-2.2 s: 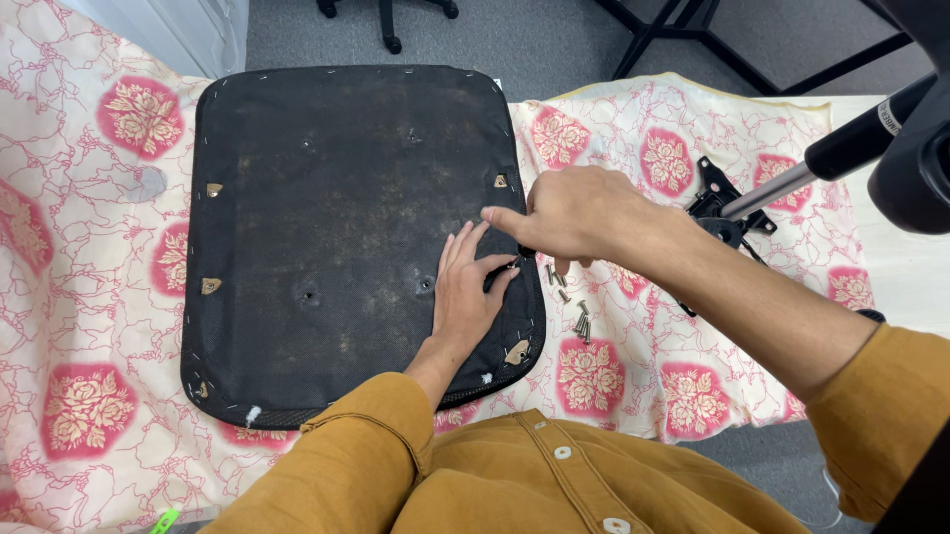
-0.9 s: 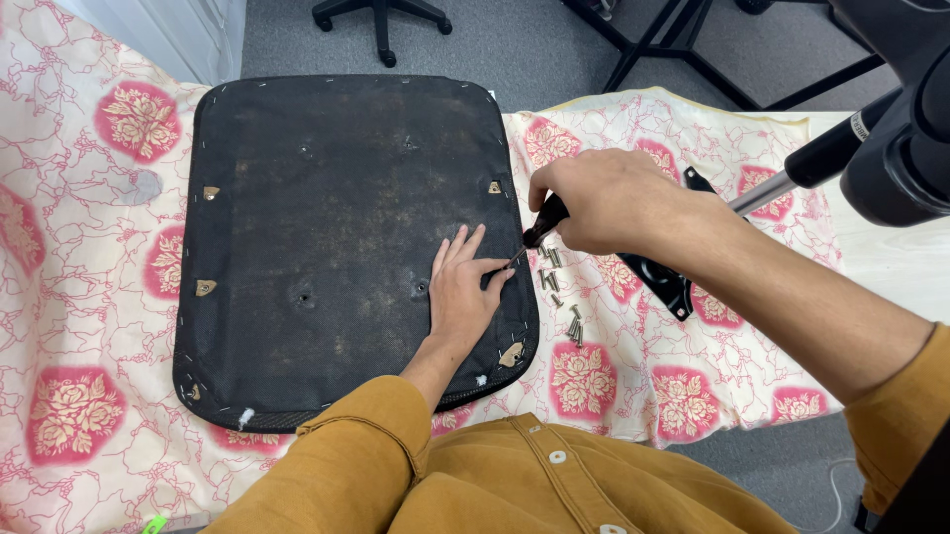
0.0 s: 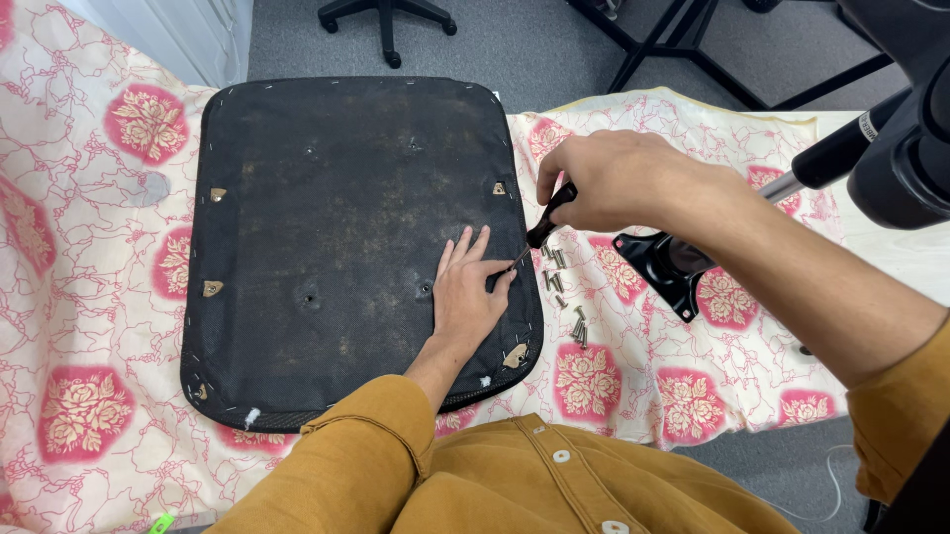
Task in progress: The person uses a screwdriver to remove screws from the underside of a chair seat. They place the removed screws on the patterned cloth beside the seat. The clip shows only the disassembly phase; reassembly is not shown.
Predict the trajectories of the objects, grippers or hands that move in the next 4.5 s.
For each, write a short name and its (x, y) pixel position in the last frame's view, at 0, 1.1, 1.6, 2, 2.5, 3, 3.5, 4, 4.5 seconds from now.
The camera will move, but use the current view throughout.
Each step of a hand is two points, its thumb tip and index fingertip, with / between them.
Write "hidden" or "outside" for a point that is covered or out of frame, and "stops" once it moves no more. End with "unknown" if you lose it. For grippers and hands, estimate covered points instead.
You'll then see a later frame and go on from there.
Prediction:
black-handled screwdriver: (543, 227) (543, 233) (538, 252) (549, 230) (540, 234) (549, 225) (538, 239) (546, 230) (548, 238)
right hand: (561, 225)/(554, 201) (570, 226)/(551, 221) (521, 219)/(571, 257) (576, 236)/(557, 212) (531, 213)/(557, 207) (568, 231)/(555, 197) (528, 207)/(557, 217) (575, 230)/(555, 207) (545, 195)/(593, 238)

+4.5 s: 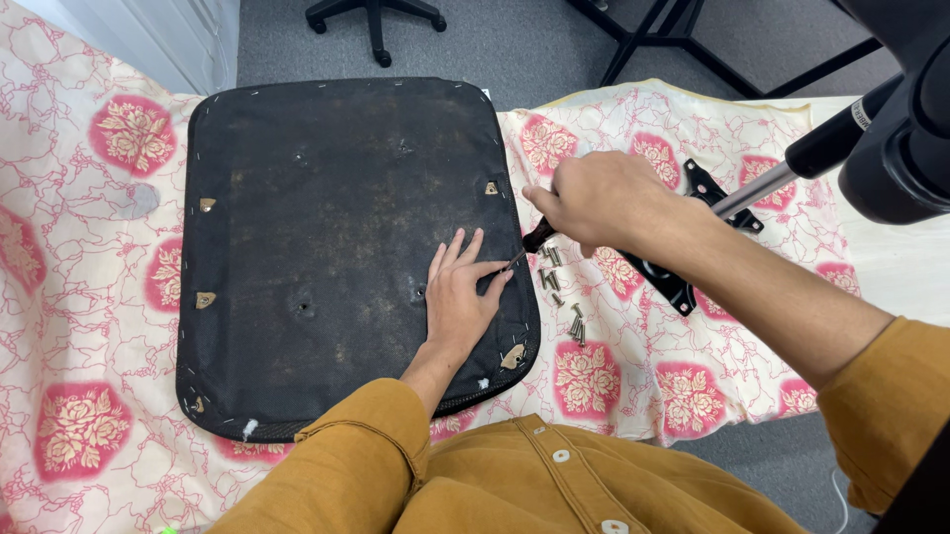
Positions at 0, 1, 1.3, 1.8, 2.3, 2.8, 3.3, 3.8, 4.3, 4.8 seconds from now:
right hand: (532, 192)/(582, 233) (520, 205)/(555, 220) (530, 235)/(548, 212) (524, 240)/(531, 227) (491, 197)/(568, 247) (530, 134)/(509, 175) (554, 173)/(536, 181) (520, 184)/(573, 228) (520, 146)/(499, 188) (567, 158)/(550, 145)

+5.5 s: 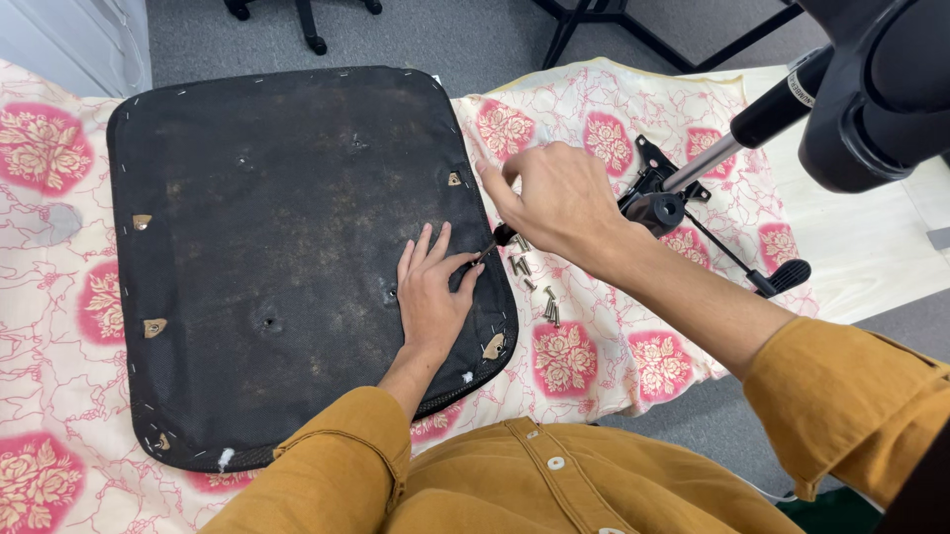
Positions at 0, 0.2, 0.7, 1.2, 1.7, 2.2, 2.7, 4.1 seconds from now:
black-handled screwdriver: (505, 233) (498, 239) (485, 232) (485, 227) (484, 237) (493, 224) (492, 220) (484, 229)
left hand: (479, 267)/(473, 255) (480, 262)/(474, 252) (475, 270)/(472, 253) (477, 282)/(472, 254) (478, 284)/(474, 256) (478, 284)/(464, 239) (474, 282)/(459, 240) (471, 282)/(456, 242)
right hand: (485, 166)/(517, 197) (470, 198)/(523, 217) (473, 127)/(452, 184) (485, 165)/(456, 168) (470, 185)/(448, 160) (496, 157)/(471, 139) (470, 164)/(461, 168) (458, 173)/(459, 138)

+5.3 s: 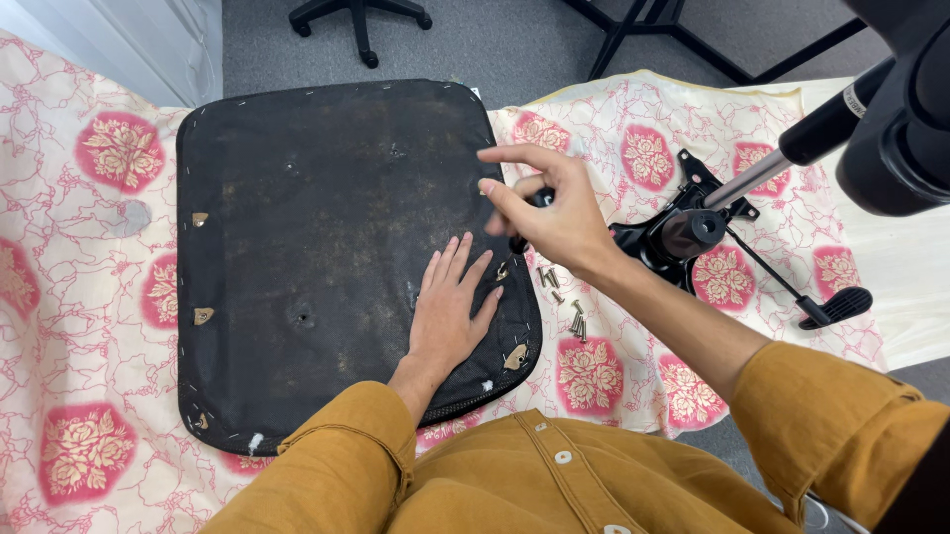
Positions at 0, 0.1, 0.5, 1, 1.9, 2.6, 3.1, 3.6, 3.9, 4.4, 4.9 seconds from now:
black-handled screwdriver: (521, 237) (520, 239) (503, 238) (509, 235) (506, 241) (504, 238) (490, 221) (510, 241) (503, 248) (512, 242) (511, 237)
left hand: (498, 291)/(487, 251) (499, 291)/(487, 251) (500, 292)/(487, 251) (500, 293)/(489, 252) (496, 303)/(486, 255) (517, 337)/(477, 254) stops
right hand: (491, 191)/(484, 157) (487, 187)/(480, 161) (497, 188)/(472, 182) (501, 176)/(459, 129) (512, 185)/(500, 98) (476, 181)/(455, 145) (463, 187)/(449, 133) (492, 170)/(474, 146) (515, 191)/(489, 142) (492, 169)/(490, 147) (527, 178)/(491, 140)

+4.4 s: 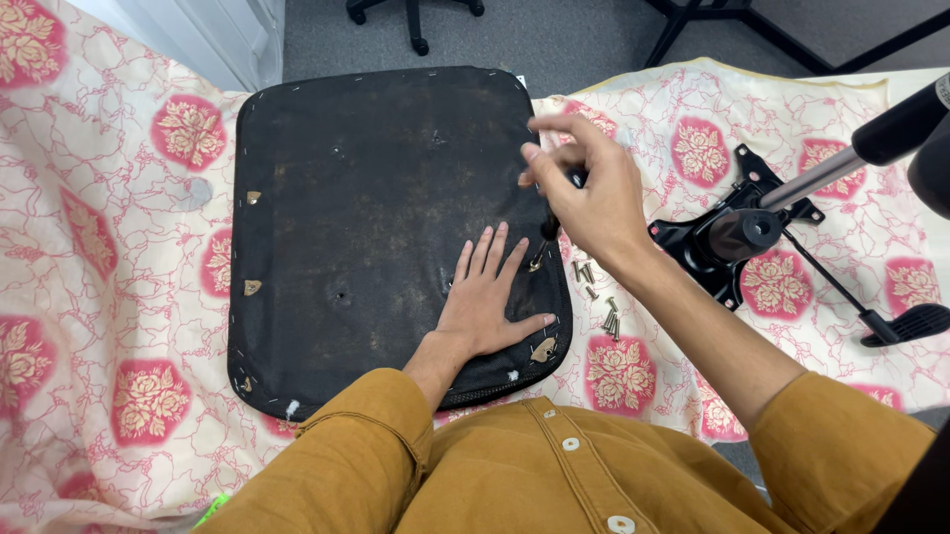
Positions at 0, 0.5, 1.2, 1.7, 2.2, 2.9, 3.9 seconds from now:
left hand: (550, 322)/(520, 237) (551, 320)/(520, 237) (551, 321)/(520, 237) (553, 321)/(522, 238) (554, 321)/(522, 239) (554, 322)/(521, 240) (555, 322)/(532, 251)
right hand: (532, 152)/(532, 130) (569, 161)/(533, 123) (568, 146)/(577, 88) (575, 199)/(570, 182) (529, 210)/(584, 236) (531, 132)/(513, 148) (539, 210)/(545, 203)

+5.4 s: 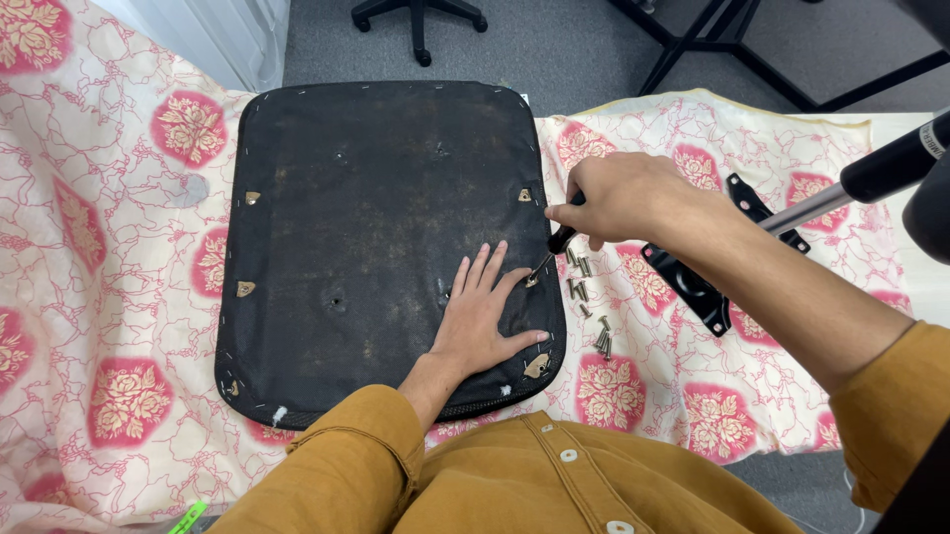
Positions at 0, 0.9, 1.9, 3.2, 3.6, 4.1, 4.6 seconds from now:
black-handled screwdriver: (561, 236) (551, 253) (563, 238) (554, 247) (560, 246) (547, 260) (549, 245)
right hand: (552, 217)/(584, 225) (576, 260)/(554, 253) (568, 249)/(564, 220) (553, 229)/(569, 221) (581, 245)/(560, 233) (543, 248)/(567, 246) (560, 252)/(552, 232)

